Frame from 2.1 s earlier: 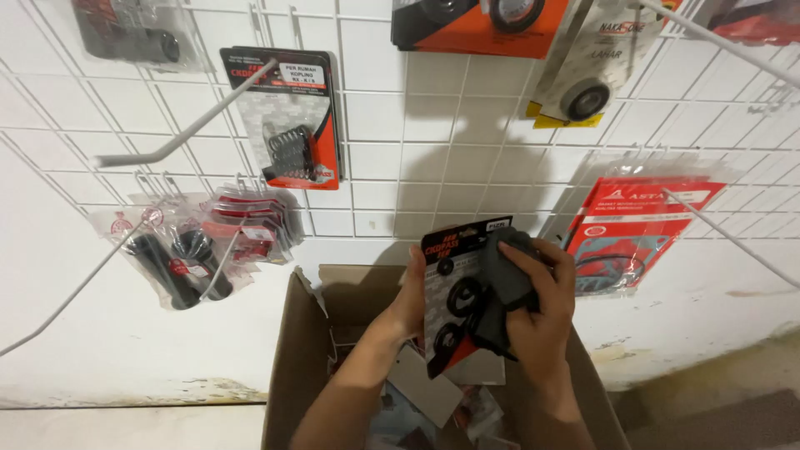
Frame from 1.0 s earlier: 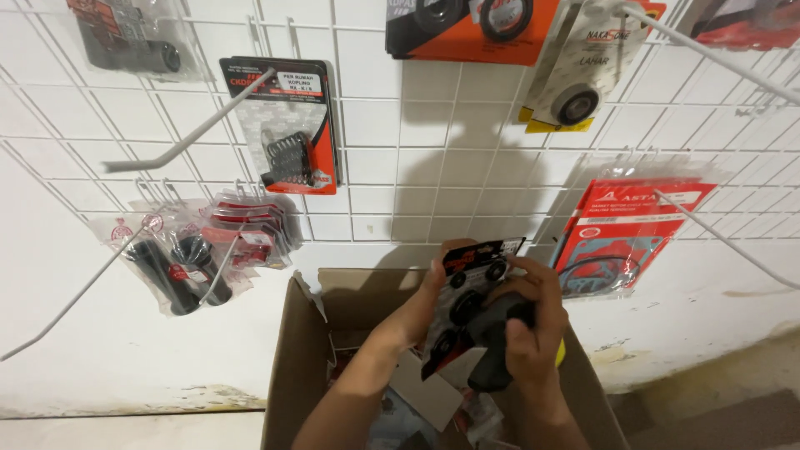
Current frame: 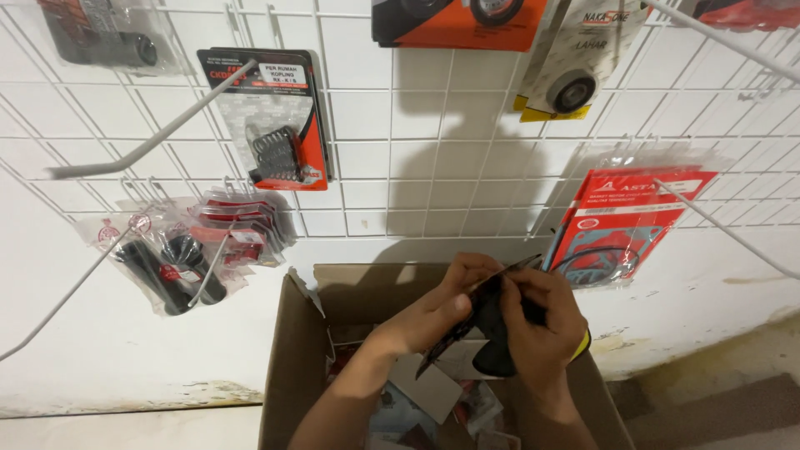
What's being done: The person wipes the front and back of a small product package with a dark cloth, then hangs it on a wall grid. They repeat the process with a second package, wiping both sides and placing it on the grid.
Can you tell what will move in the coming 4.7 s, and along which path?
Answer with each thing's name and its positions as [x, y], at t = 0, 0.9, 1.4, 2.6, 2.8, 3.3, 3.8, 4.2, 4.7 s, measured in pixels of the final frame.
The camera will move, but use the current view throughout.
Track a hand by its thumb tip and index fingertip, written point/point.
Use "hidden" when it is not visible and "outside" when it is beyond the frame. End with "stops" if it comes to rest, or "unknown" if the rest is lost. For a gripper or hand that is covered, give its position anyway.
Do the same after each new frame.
black and orange package of ring seals: [472, 306] [481, 285] [464, 292] [456, 299] [464, 301] [460, 301] [461, 297] [425, 265] [424, 264]
dark cloth: [498, 330] [498, 347] [506, 298] [502, 284] [459, 296] [489, 288] [472, 301] [457, 340] [461, 339]
left hand: [465, 296]/[496, 268] [472, 294]/[490, 254] [458, 221]/[468, 226] [433, 220]/[436, 237] [431, 260]/[462, 252] [426, 251]/[466, 244] [427, 251]/[471, 245] [370, 229]/[445, 214] [369, 232]/[443, 217]
right hand: [509, 286]/[519, 277] [506, 293]/[500, 282] [585, 272]/[556, 251] [522, 274]/[506, 239] [475, 295]/[445, 264] [507, 284]/[485, 246] [484, 304]/[464, 277] [467, 334]/[434, 301] [470, 331]/[438, 302]

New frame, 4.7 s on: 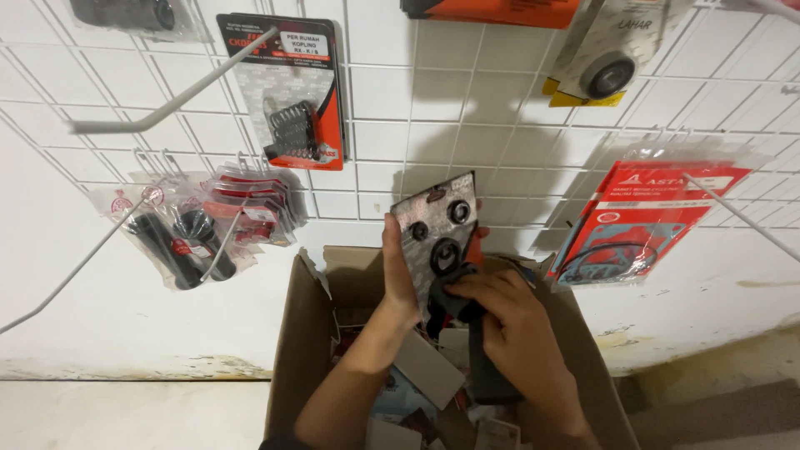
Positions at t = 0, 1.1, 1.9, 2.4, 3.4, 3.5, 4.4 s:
black and orange package of ring seals: [440, 250] [418, 246] [415, 243] [427, 248] [478, 276] [477, 279] [477, 298]
dark cloth: [475, 328] [454, 322] [474, 346] [466, 330] [482, 309] [483, 312] [495, 310]
left hand: [384, 214]/[462, 201] [347, 215]/[437, 188] [332, 216]/[417, 174] [355, 239]/[439, 191] [453, 239]/[511, 236] [447, 241]/[497, 240] [465, 251]/[502, 250]
right hand: [485, 320]/[453, 289] [479, 341]/[435, 304] [503, 319]/[468, 290] [482, 309]/[462, 268] [495, 296]/[481, 259] [494, 297]/[481, 259] [506, 299]/[487, 263]

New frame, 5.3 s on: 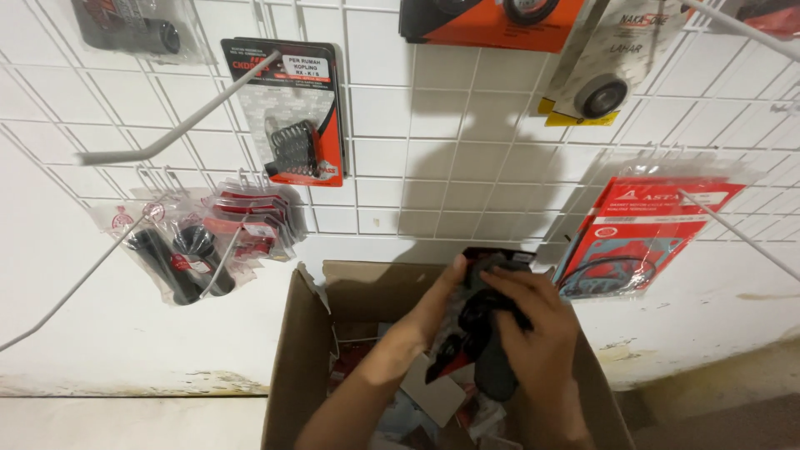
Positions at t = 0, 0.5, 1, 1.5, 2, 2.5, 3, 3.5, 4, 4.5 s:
black and orange package of ring seals: [470, 312] [468, 312] [472, 311] [463, 310] [467, 296] [447, 279] [449, 280] [417, 270] [417, 276] [400, 262]
dark cloth: [490, 328] [490, 325] [497, 333] [485, 325] [474, 337] [467, 369] [463, 372] [457, 372] [442, 389] [471, 355]
left hand: [454, 262]/[468, 269] [456, 259]/[474, 255] [461, 261]/[472, 251] [453, 258]/[492, 260] [457, 260]/[489, 249] [397, 245]/[471, 228] [404, 248]/[468, 232] [357, 256]/[420, 209] [354, 273]/[418, 223] [339, 251]/[406, 211]
right hand: [501, 315]/[487, 277] [500, 318]/[484, 283] [503, 310]/[499, 278] [488, 329]/[476, 301] [479, 347]/[460, 317] [469, 362]/[441, 322] [461, 357]/[440, 318] [466, 342]/[448, 305] [454, 367]/[433, 328] [477, 340]/[458, 302]

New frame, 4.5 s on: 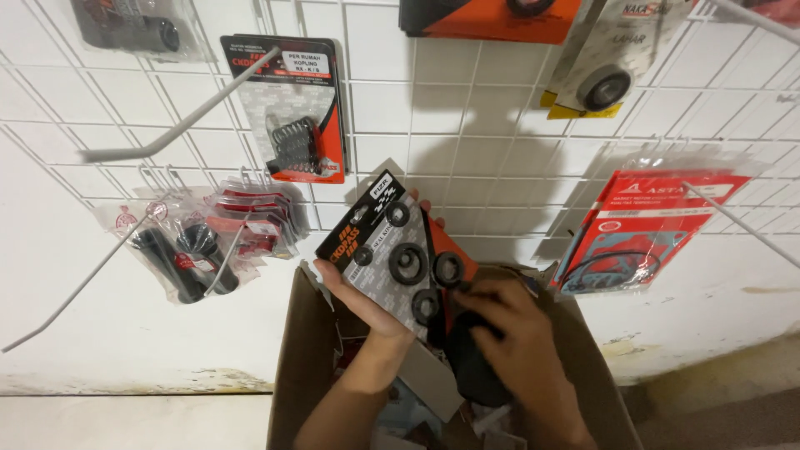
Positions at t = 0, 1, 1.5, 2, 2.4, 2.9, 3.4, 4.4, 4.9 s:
black and orange package of ring seals: [400, 260] [443, 279] [434, 275] [446, 280] [455, 290] [475, 300] [469, 303] [478, 307] [478, 311]
dark cloth: [472, 352] [529, 306] [490, 295] [485, 303] [489, 308] [479, 309] [505, 293] [513, 291] [492, 305]
left hand: [339, 249]/[406, 209] [378, 227]/[467, 216] [372, 230]/[442, 208] [391, 235]/[451, 224] [403, 247]/[455, 236] [446, 260]/[486, 256] [440, 254]/[488, 258] [455, 229]/[497, 253] [455, 258]/[494, 259]
right hand: [478, 337]/[458, 299] [569, 301]/[577, 261] [495, 283]/[483, 251] [489, 301]/[466, 273] [497, 308]/[475, 280] [488, 311]/[479, 270] [528, 302]/[498, 264] [531, 289]/[508, 261] [503, 310]/[480, 279]

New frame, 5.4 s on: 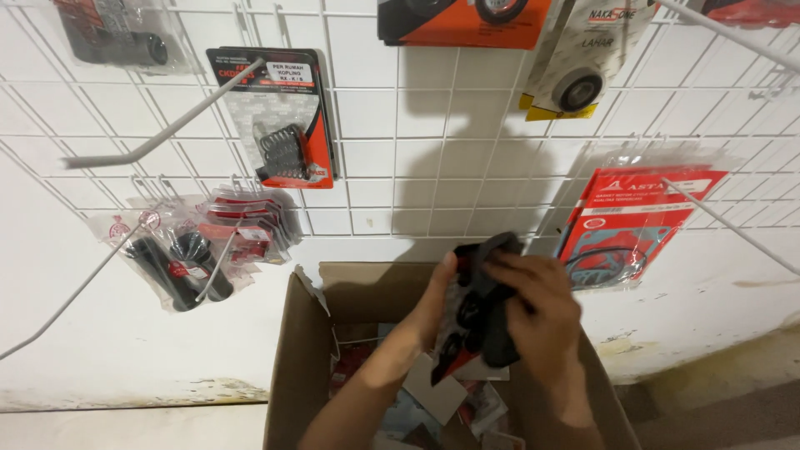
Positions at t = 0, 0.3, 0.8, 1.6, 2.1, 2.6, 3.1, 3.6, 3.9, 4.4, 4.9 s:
black and orange package of ring seals: [468, 310] [472, 314] [466, 306] [458, 295] [457, 292] [474, 307] [473, 311] [467, 310] [468, 313] [464, 307] [463, 295]
dark cloth: [495, 300] [484, 307] [494, 305] [472, 324] [466, 328] [475, 316] [490, 302] [500, 295] [493, 293] [506, 299] [478, 335]
left hand: [448, 257]/[491, 265] [457, 261]/[495, 263] [435, 251]/[451, 254] [433, 252]/[465, 251] [426, 246]/[464, 249] [456, 259]/[506, 272] [454, 241]/[476, 268] [458, 277]/[492, 272] [453, 268]/[484, 270] [435, 260]/[481, 264] [444, 231]/[483, 248]
right hand: [514, 301]/[490, 268] [494, 310]/[475, 280] [509, 305]/[484, 276] [488, 331]/[460, 314] [478, 325]/[450, 304] [494, 319]/[476, 293] [510, 294]/[482, 278] [523, 294]/[495, 274] [514, 293]/[481, 271] [526, 288]/[500, 261] [482, 300]/[466, 273]

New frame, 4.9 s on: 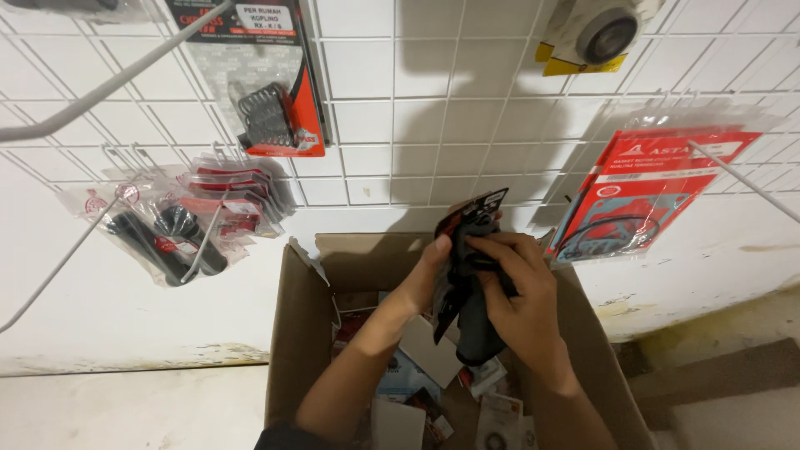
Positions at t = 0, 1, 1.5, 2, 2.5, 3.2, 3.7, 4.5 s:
black and orange package of ring seals: [462, 262] [431, 246] [412, 235] [409, 238] [421, 242] [403, 237] [432, 255] [458, 265]
dark cloth: [478, 305] [464, 295] [463, 329] [463, 356] [460, 305] [482, 322] [474, 300] [483, 285]
left hand: [443, 196]/[484, 213] [384, 213]/[449, 191] [343, 222]/[407, 169] [373, 239]/[409, 178] [378, 235]/[426, 183] [338, 220]/[403, 172] [392, 216]/[455, 198] [426, 203]/[479, 213]
right hand: [482, 269]/[467, 241] [473, 309]/[447, 286] [469, 344]/[438, 320] [460, 334]/[429, 314] [473, 311]/[442, 284] [494, 296]/[466, 269] [482, 286]/[464, 250] [485, 262]/[485, 232]

